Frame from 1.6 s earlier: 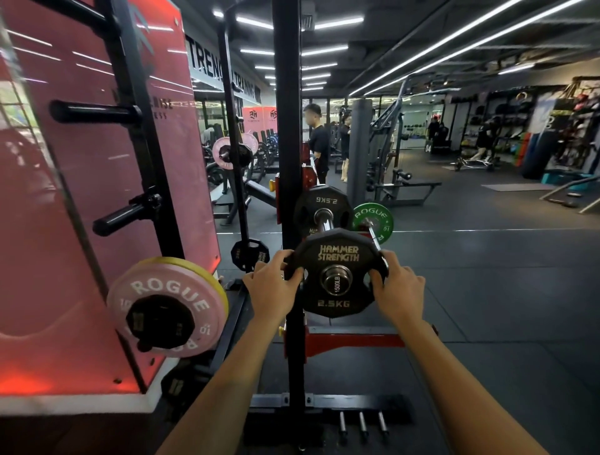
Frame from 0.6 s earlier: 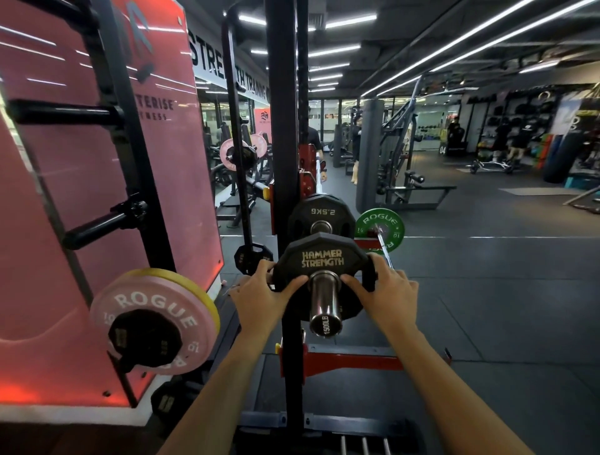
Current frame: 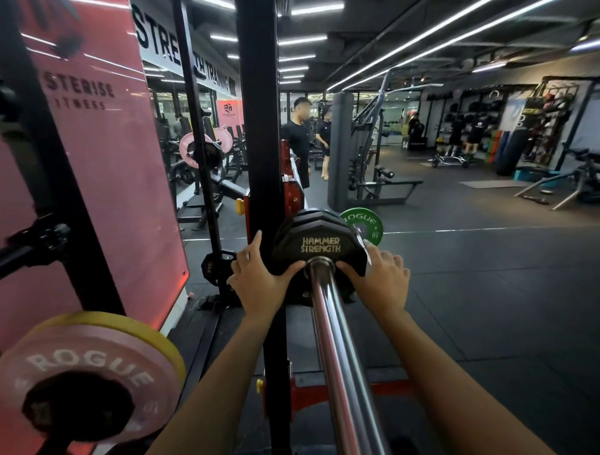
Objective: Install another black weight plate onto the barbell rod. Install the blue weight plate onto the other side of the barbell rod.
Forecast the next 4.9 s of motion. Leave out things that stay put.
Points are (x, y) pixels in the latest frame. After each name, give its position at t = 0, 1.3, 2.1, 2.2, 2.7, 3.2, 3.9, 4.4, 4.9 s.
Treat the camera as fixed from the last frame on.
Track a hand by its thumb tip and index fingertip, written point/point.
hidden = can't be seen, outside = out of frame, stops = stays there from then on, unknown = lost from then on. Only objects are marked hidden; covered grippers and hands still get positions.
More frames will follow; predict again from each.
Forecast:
left hand: (305, 260)/(264, 236) (324, 397)/(283, 346) outside outside outside outside outside (582, 195)/(556, 188) (509, 176)/(492, 172)
right hand: (341, 261)/(368, 242) (405, 387)/(422, 327) outside outside outside outside outside (597, 194)/(598, 186) (519, 175)/(519, 169)

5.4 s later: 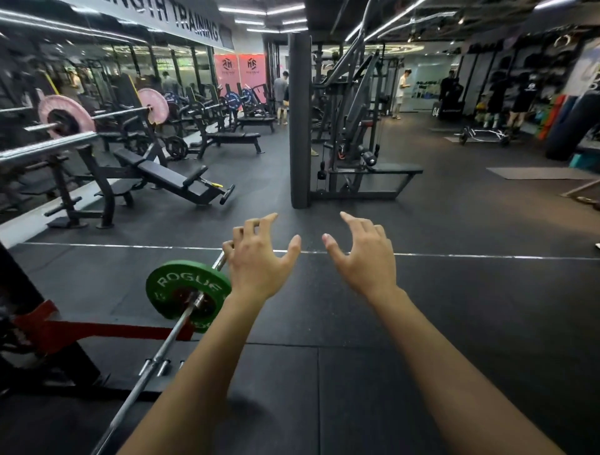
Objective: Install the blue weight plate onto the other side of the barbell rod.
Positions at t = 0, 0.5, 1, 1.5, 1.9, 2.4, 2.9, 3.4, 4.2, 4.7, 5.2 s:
left hand: (296, 237)/(273, 214) (291, 167)/(274, 161) (273, 137)/(261, 134) (246, 126)/(234, 124) (211, 123)/(197, 122) (168, 120)/(156, 120) (121, 120)/(108, 121) (57, 121)/(41, 120) outside outside outside
right hand: (328, 235)/(345, 213) (310, 165)/(317, 155) (284, 135)/(289, 129) (253, 124)/(254, 119) (216, 123)/(216, 119) (176, 120)/(175, 117) (123, 121)/(116, 118) (60, 118)/(49, 115) outside outside outside

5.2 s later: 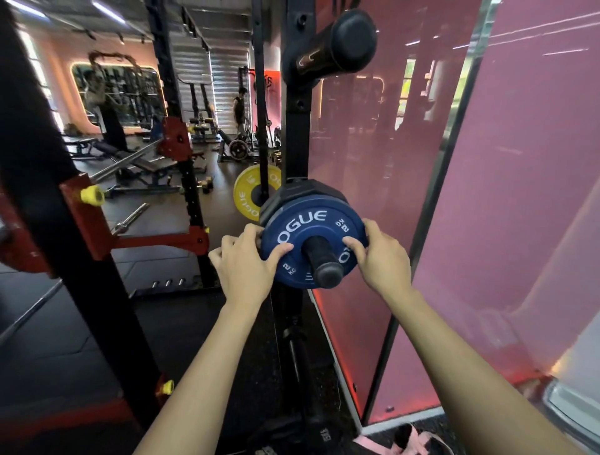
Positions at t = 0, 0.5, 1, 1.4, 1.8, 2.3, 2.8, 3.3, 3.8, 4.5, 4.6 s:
blue Rogue 2 kg plate: (313, 243) (327, 271) (231, 378) outside outside outside outside outside outside outside outside
left hand: (291, 241)/(262, 237) (293, 274)/(262, 265) (175, 405)/(128, 399) unknown
right hand: (347, 236)/(362, 224) (370, 259)/(380, 243) (285, 356)/(295, 314) outside outside unknown

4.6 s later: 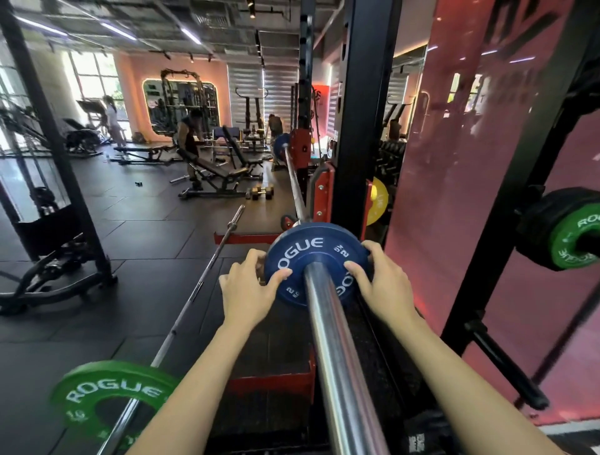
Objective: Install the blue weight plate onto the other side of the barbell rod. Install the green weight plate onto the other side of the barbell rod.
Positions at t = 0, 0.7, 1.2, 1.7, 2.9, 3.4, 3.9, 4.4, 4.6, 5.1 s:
blue Rogue 2 kg plate: (316, 266) (308, 236) stops
small green Rogue 1 kg plate: (583, 238) (583, 238) (583, 238) (583, 238) (583, 238) (583, 238) (583, 238) (583, 238) (589, 235) outside
left hand: (288, 266)/(269, 260) (283, 239)/(267, 237) (280, 255)/(255, 244) (272, 320)/(247, 291) unknown
right hand: (349, 261)/(364, 241) (335, 226)/(344, 212) (340, 257)/(358, 235) (392, 315)/(409, 285) unknown

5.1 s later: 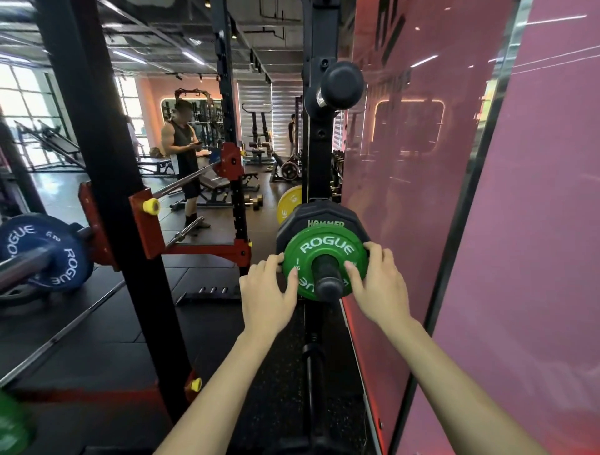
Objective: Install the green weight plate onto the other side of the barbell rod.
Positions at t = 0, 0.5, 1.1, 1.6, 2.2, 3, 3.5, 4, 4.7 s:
small green Rogue 1 kg plate: (325, 263) (329, 289) (215, 359) outside outside outside outside outside (59, 257)
left hand: (293, 269)/(285, 261) (294, 285)/(284, 283) (132, 371)/(124, 357) unknown
right hand: (350, 263)/(367, 248) (367, 284)/(375, 271) (265, 365)/(277, 338) outside outside outside outside outside (49, 254)/(82, 235)

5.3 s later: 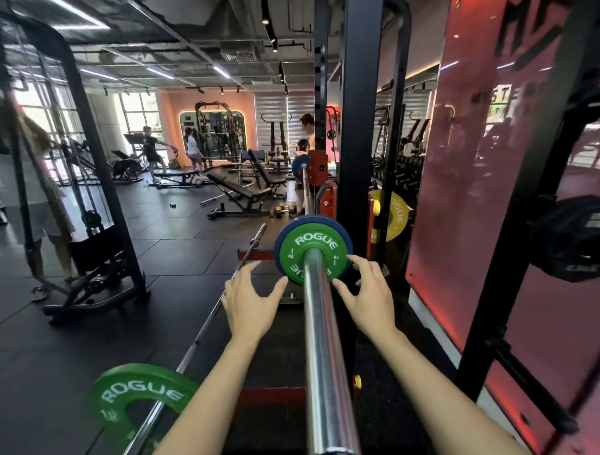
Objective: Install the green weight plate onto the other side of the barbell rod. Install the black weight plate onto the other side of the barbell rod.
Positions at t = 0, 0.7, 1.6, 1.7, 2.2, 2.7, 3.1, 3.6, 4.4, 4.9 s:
black Hammer Strength 2.5 kg plate: (581, 240) (581, 240) (581, 240) (581, 240) (581, 240) (581, 240) (581, 240) (581, 240) outside outside
left hand: (283, 276)/(259, 263) (248, 436)/(231, 395) outside outside outside outside outside/(598, 260) (567, 243)/(543, 223) (574, 248)/(553, 229) outside
right hand: (335, 280)/(349, 257) (371, 422)/(362, 384) outside outside outside outside outside outside outside outside

